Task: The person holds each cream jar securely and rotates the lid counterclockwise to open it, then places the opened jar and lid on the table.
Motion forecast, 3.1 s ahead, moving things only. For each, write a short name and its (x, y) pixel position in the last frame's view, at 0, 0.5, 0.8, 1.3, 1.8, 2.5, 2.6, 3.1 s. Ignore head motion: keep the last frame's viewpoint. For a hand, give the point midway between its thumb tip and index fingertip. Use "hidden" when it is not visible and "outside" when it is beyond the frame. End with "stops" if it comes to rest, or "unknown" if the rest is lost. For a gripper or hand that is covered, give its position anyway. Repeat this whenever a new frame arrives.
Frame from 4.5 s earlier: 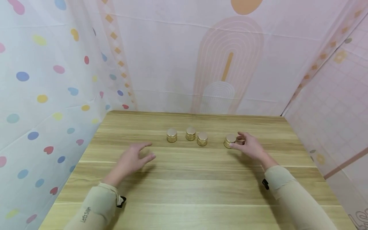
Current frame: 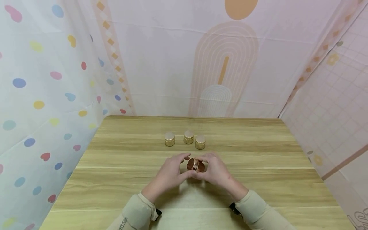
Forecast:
left hand: (185, 161) (185, 163) (186, 162) (187, 165) (185, 165) (187, 166) (187, 169) (185, 169)
right hand: (184, 166) (184, 166) (183, 167) (185, 167) (186, 171) (183, 174) (184, 174) (185, 171)

